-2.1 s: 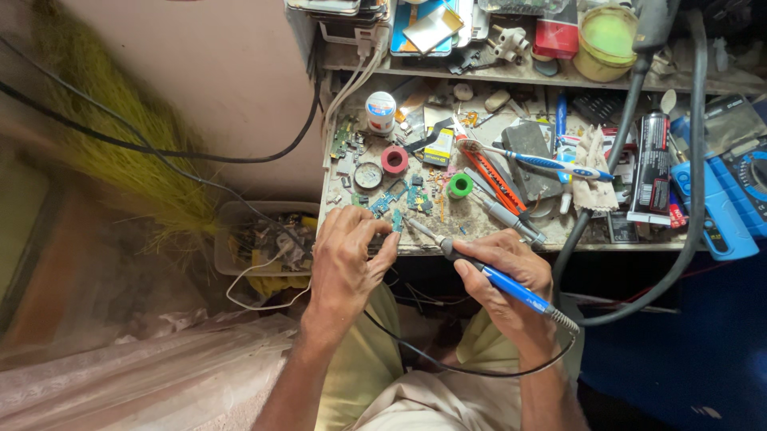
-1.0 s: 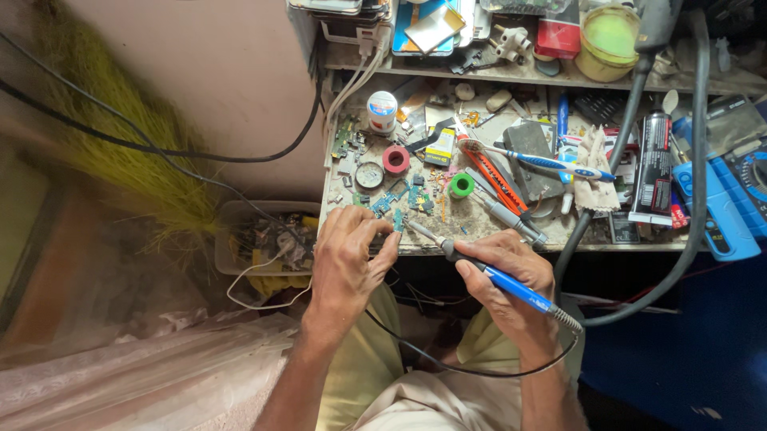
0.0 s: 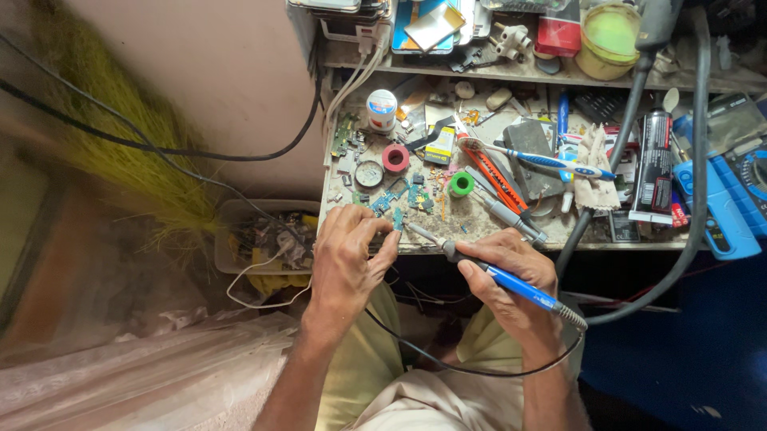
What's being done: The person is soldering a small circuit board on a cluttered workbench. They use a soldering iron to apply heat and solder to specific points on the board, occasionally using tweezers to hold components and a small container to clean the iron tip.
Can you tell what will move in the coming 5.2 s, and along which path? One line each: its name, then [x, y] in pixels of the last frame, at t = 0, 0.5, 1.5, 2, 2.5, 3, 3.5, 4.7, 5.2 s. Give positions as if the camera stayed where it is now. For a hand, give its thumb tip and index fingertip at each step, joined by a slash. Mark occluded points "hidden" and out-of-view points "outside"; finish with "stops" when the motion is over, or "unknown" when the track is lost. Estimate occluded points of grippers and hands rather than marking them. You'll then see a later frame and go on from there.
blue soldering iron: [494, 273] [494, 272] [495, 270] [495, 269] [495, 271] [519, 269] [532, 289] [510, 292] [529, 195]
left hand: [396, 235]/[386, 226] [396, 235]/[387, 227] [396, 235]/[386, 226] [395, 235]/[386, 227] [396, 234]/[387, 226] [395, 236]/[385, 227] [395, 232]/[388, 225] [389, 231]/[384, 224] [380, 230]/[378, 218]
right hand: [464, 267]/[462, 244] [464, 267]/[463, 243] [462, 265]/[463, 239] [462, 264]/[463, 241] [463, 266]/[461, 242] [491, 262]/[489, 240] [504, 280]/[503, 251] [484, 258]/[482, 252] [503, 203]/[511, 187]

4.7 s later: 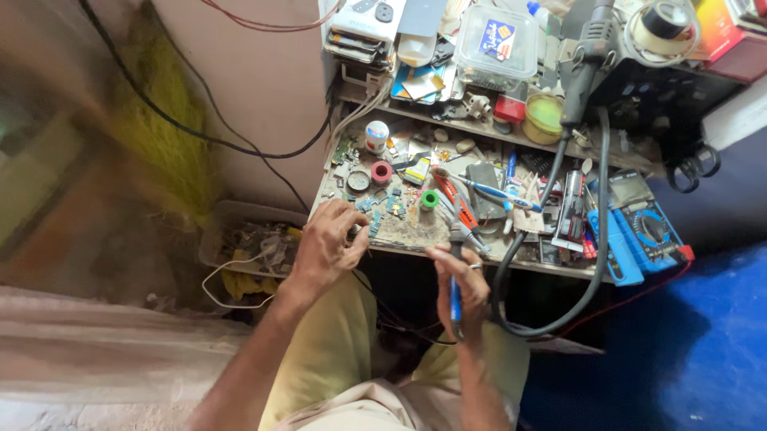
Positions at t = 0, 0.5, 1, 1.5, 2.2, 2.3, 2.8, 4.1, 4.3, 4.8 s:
blue soldering iron: [455, 285] [477, 215] [466, 210] [475, 191] [552, 154] [574, 150] [717, 210] [597, 99] [600, 100] [683, 105]
orange utility knife: [455, 200] [455, 200] [443, 186] [445, 186] [497, 167] [518, 159] [639, 173] [564, 102] [567, 101] [611, 104]
round yellow-green lid: [545, 113] [545, 113] [545, 113] [545, 113] [545, 113] [545, 113] [543, 106] [361, 166] [356, 166] [368, 159]
left hand: [365, 229]/[363, 222] [358, 228]/[358, 217] [356, 230]/[357, 216] [357, 230]/[358, 218] [357, 225]/[361, 211] [359, 222]/[363, 207] [520, 117]/[521, 113] [330, 203]/[347, 177] [327, 203]/[341, 178] [338, 199]/[356, 173]
right hand: [438, 257]/[437, 250] [457, 221]/[464, 207] [456, 214]/[452, 196] [463, 204]/[467, 181] [519, 172]/[534, 139] [544, 170]/[562, 137] [651, 199]/[694, 191] [586, 111]/[583, 93] [587, 110]/[591, 93] [632, 113]/[664, 98]

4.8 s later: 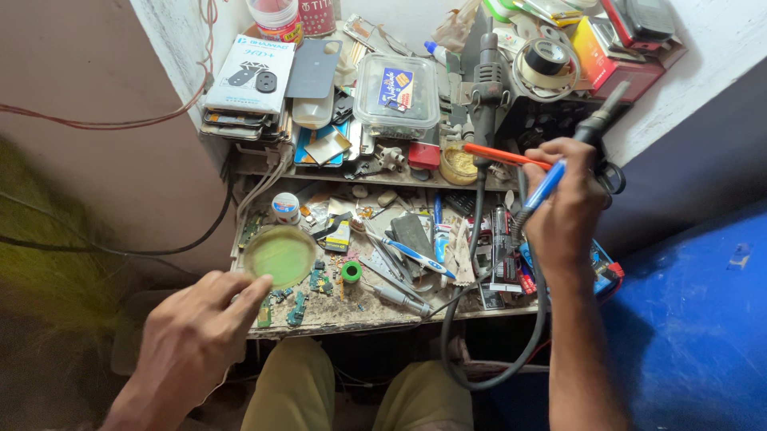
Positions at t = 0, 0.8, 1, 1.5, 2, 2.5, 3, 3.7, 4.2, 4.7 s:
blue soldering iron: [569, 156] [668, 303] [636, 326] [438, 375] [445, 382] [433, 382] [427, 385] [442, 384] [440, 380] [455, 376]
small teal circuit board: [297, 309] [300, 312] [301, 313] [303, 314] [317, 315] [320, 316] [319, 317] [320, 322] stops
orange utility knife: [509, 157] [569, 245] [544, 266] [375, 335] [381, 341] [370, 342] [364, 344] [375, 345] [373, 346] [389, 340]
round yellow-green lid: [280, 256] [459, 158] stops
left hand: [254, 306]/[268, 275] [447, 166]/[444, 165] [410, 173]/[420, 159] [310, 327]/[296, 313] [316, 326]/[318, 318] [313, 329]/[318, 319] [313, 329]/[319, 320] [310, 327]/[318, 318] stops
right hand: [529, 164]/[551, 151] [606, 269]/[657, 270] [573, 301]/[618, 301] [402, 370]/[421, 359] [408, 380]/[431, 369] [397, 380]/[415, 369] [392, 379]/[408, 369] [409, 379]/[426, 369] [406, 378]/[422, 365] [420, 374]/[441, 358]

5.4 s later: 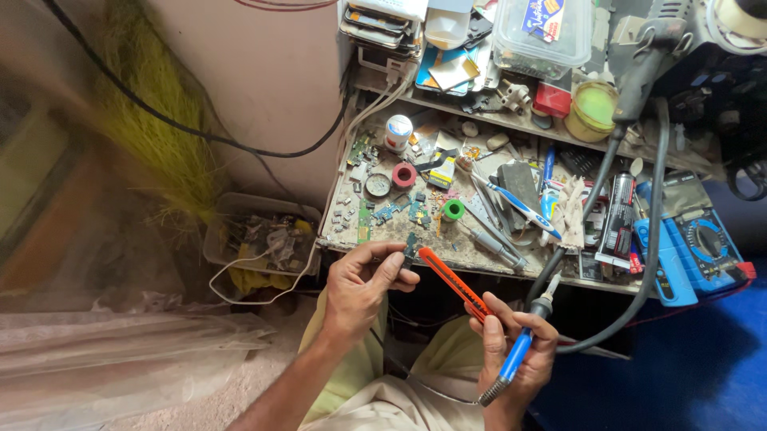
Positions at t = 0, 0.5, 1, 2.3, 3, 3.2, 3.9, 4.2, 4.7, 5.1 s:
blue soldering iron: [529, 335] [546, 344] [519, 362] [549, 361] [533, 239] [535, 246] [522, 235] [515, 282] [498, 295] [490, 300]
small teal circuit board: [411, 247] [404, 254] [400, 264] [396, 257] [392, 245] [396, 241] hidden hidden hidden [400, 234]
orange utility knife: [457, 284] [470, 290] [446, 296] [478, 284] [498, 189] [487, 197] stops
left hand: [398, 258]/[405, 247] [391, 261]/[399, 250] [387, 264]/[397, 260] [384, 261]/[390, 250] [385, 257]/[387, 246] [389, 254]/[388, 242] [411, 242]/[408, 227] [439, 225]/[461, 199] [443, 232]/[439, 202] [397, 255]/[395, 240]
right hand: [492, 322]/[518, 314] [503, 331]/[535, 326] [477, 345]/[501, 345] [510, 330]/[539, 336] [506, 225]/[519, 223] [505, 230]/[518, 231] [490, 232]/[503, 225] [491, 264]/[515, 251] [487, 291]/[503, 258] [479, 280]/[495, 263]

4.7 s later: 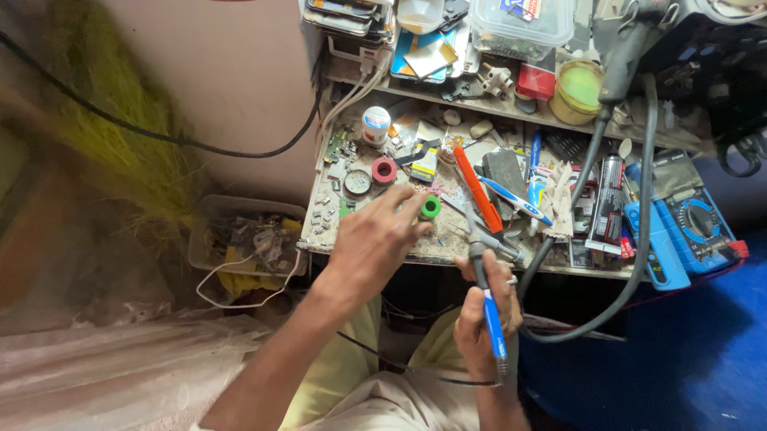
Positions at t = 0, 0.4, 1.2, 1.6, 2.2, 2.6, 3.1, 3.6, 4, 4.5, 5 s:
blue soldering iron: [485, 291] [479, 295] [474, 294] [470, 288] [470, 287] [494, 303] [474, 292] [464, 288] stops
left hand: [427, 227]/[422, 195] [380, 253]/[377, 238] [375, 259]/[373, 244] [377, 261]/[376, 242] [376, 261]/[376, 242] [381, 258]/[373, 242] [382, 250]/[375, 238] stops
right hand: [475, 287]/[490, 253] [467, 274]/[483, 256] [463, 270]/[469, 259] [458, 266]/[464, 250] [458, 265]/[465, 250] [483, 286]/[480, 269] [457, 278]/[457, 265] [447, 276]/[448, 262] stops

